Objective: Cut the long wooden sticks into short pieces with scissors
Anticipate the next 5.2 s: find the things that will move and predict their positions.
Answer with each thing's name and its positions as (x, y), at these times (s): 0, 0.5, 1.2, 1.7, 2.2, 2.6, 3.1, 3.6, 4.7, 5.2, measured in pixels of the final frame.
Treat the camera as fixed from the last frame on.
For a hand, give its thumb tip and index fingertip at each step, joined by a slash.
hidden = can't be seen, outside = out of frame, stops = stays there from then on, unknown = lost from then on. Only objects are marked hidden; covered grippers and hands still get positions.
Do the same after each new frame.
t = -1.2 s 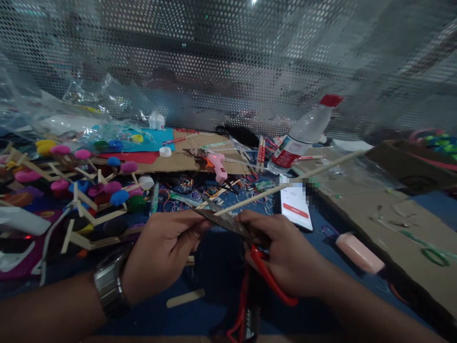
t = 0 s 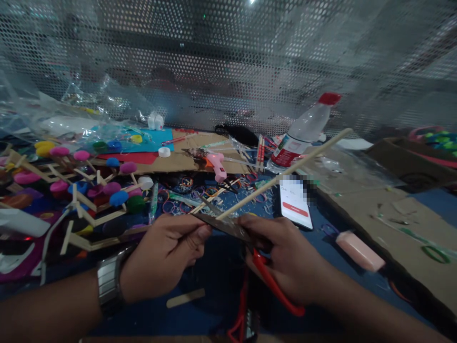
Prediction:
red-handled scissors: (250, 240) (247, 237) (245, 239) (245, 242) (248, 247) (248, 248) (248, 244) (253, 243) (253, 249) (256, 243)
long wooden stick: (278, 178) (271, 183) (266, 179) (284, 201) (296, 208) (291, 202) (269, 198) (259, 190) (252, 190) (245, 183)
left hand: (207, 226)/(194, 258) (204, 224)/(196, 251) (207, 225)/(198, 255) (206, 233)/(212, 253) (209, 240)/(222, 255) (209, 238)/(227, 252) (208, 230)/(213, 250) (210, 228)/(205, 249) (207, 226)/(206, 245) (207, 228)/(203, 248)
right hand: (249, 255)/(253, 255) (245, 249)/(243, 248) (242, 253)/(238, 248) (228, 262)/(221, 240) (250, 261)/(229, 249) (248, 266)/(231, 253) (241, 258)/(232, 246) (242, 248)/(241, 246) (243, 266)/(232, 252) (243, 258)/(242, 256)

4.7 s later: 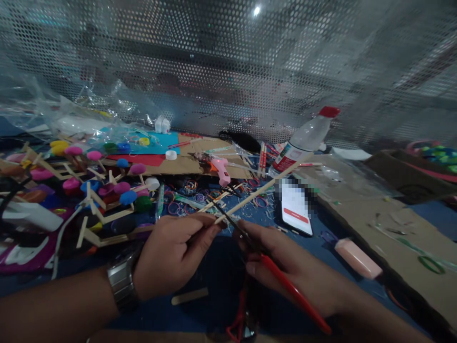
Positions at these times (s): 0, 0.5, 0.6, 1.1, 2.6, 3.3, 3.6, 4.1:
red-handled scissors: (257, 250) (261, 244) (262, 244) (262, 243) (259, 240) (258, 238) (259, 237) (255, 250)
long wooden stick: (258, 193) (251, 186) (253, 188) (253, 187) (250, 183) (237, 179) (244, 177) (252, 173)
left hand: (215, 226)/(213, 243) (216, 228)/(210, 247) (215, 226)/(210, 247) (217, 224)/(208, 249) (218, 215)/(227, 227) (222, 219)/(234, 234) (217, 217)/(226, 230) (217, 211)/(208, 220)
right hand: (247, 265)/(237, 252) (248, 258)/(247, 256) (248, 258)/(247, 257) (248, 257)/(251, 258) (253, 266)/(250, 256) (255, 269)/(253, 258) (254, 262)/(253, 253) (240, 269)/(245, 261)

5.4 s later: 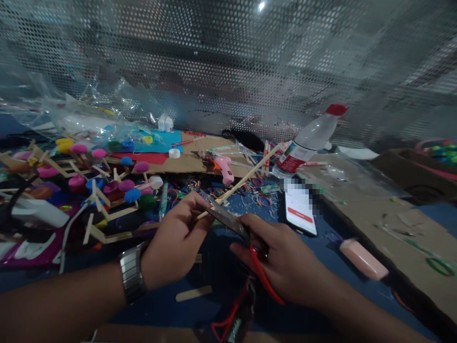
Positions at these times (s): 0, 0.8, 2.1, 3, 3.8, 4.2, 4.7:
red-handled scissors: (250, 240) (250, 238) (249, 240) (265, 229) (250, 228) (256, 226) (257, 226)
long wooden stick: (247, 177) (252, 181) (248, 182) (225, 197) (221, 219) (223, 223) (224, 228)
left hand: (212, 212)/(211, 220) (213, 214)/(213, 224) (209, 215)/(210, 219) (212, 207)/(208, 224) (213, 207)/(219, 221) (210, 227)/(214, 235) (209, 229)/(215, 230)
right hand: (232, 242)/(236, 239) (237, 237)/(238, 237) (231, 244)/(232, 238) (238, 237)/(228, 192) (230, 226)/(229, 222) (232, 225)/(231, 217) (233, 225)/(234, 216)

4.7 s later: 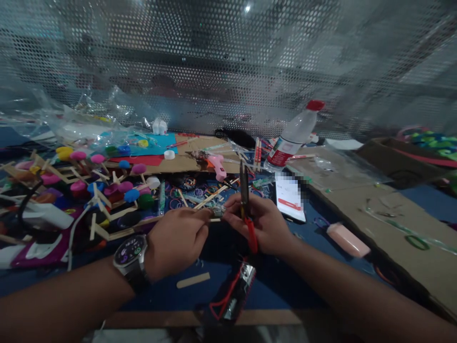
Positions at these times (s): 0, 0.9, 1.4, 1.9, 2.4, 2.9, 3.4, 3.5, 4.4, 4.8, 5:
red-handled scissors: (246, 215) (256, 204) (273, 190) (274, 184) (270, 209) (260, 227) (266, 211) (266, 209) (269, 203) (275, 206) (278, 209)
long wooden stick: (218, 220) (221, 229) (242, 218) (274, 230) (236, 203) (234, 203) (236, 204) (236, 203) (229, 179) (245, 201) (248, 203)
short wooden stick piece: hidden (194, 205) (190, 195) (207, 197) (217, 214) (218, 219) (216, 216) (216, 214) (210, 199) (215, 208) (218, 213)
left hand: (204, 222)/(210, 223) (203, 204)/(218, 209) (198, 205)/(201, 207) (212, 204)/(218, 220) (226, 221)/(215, 246) (227, 227)/(214, 251) (225, 231)/(215, 239) (225, 229)/(219, 231) (213, 200)/(212, 216) (226, 224)/(224, 232) (229, 227)/(221, 237)
right hand: (225, 216)/(225, 209) (229, 212)/(236, 202) (241, 203)/(252, 190) (249, 202)/(255, 185) (238, 207)/(249, 203) (230, 224)/(235, 216) (235, 215)/(243, 206) (235, 213)/(243, 206) (237, 209)/(256, 208) (235, 213)/(262, 211) (236, 216)/(263, 214)

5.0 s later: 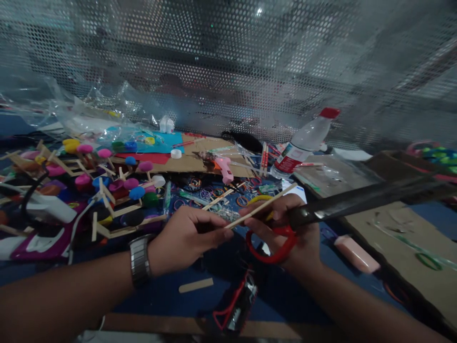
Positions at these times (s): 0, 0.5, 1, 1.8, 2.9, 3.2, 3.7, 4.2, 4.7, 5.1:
red-handled scissors: (294, 217) (294, 213) (291, 216) (291, 215) (275, 215) stops
long wooden stick: (260, 208) (257, 211) (252, 212) (251, 213) (242, 214) (242, 214) (243, 214) (243, 212) (245, 209) (245, 208)
short wooden stick piece: (227, 217) (236, 232) (236, 233) (237, 232) (232, 236) (231, 237) (232, 234) (232, 233) (233, 228) (232, 227)
left hand: (238, 232)/(228, 242) (241, 228)/(229, 247) (244, 240)/(232, 252) (240, 240)/(232, 252) (229, 240)/(232, 253) (225, 239)/(230, 255) (229, 240)/(229, 256) (229, 236)/(228, 255) (233, 238)/(230, 254) (234, 241)/(229, 254)
right hand: (247, 221)/(276, 221) (247, 220)/(274, 219) (245, 223)/(269, 221) (245, 223)/(268, 222) (236, 224)/(259, 220) stops

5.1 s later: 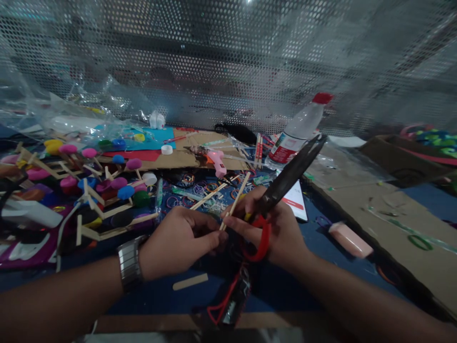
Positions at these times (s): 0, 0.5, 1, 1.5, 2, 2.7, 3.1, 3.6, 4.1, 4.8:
red-handled scissors: (263, 208) (260, 207) (255, 216) (269, 223) (258, 215) (254, 223) (254, 229) (254, 235) (256, 239) (254, 215)
long wooden stick: (235, 203) (237, 200) (232, 212) (245, 206) (226, 206) (211, 194) (212, 193) (211, 192) (211, 191) (230, 201)
short wooden stick piece: (224, 223) hidden hidden hidden (225, 220) (214, 209) (216, 209) (215, 208) (215, 208) (223, 226)
left hand: (225, 237)/(221, 250) (215, 230)/(203, 247) (209, 231)/(212, 236) (231, 234)/(216, 250) (235, 229)/(219, 244) (228, 215)/(215, 226) (230, 226)/(219, 225) (229, 225)/(218, 223) (229, 227)/(217, 224) (224, 236)/(226, 242)
right hand: (225, 221)/(249, 215) (221, 221)/(245, 213) (224, 215)/(244, 222) (230, 221)/(253, 228) (225, 221)/(243, 220) (219, 234)/(240, 224) (219, 235)/(240, 226) (220, 237)/(238, 231) (221, 237)/(236, 233) (222, 222)/(244, 219)

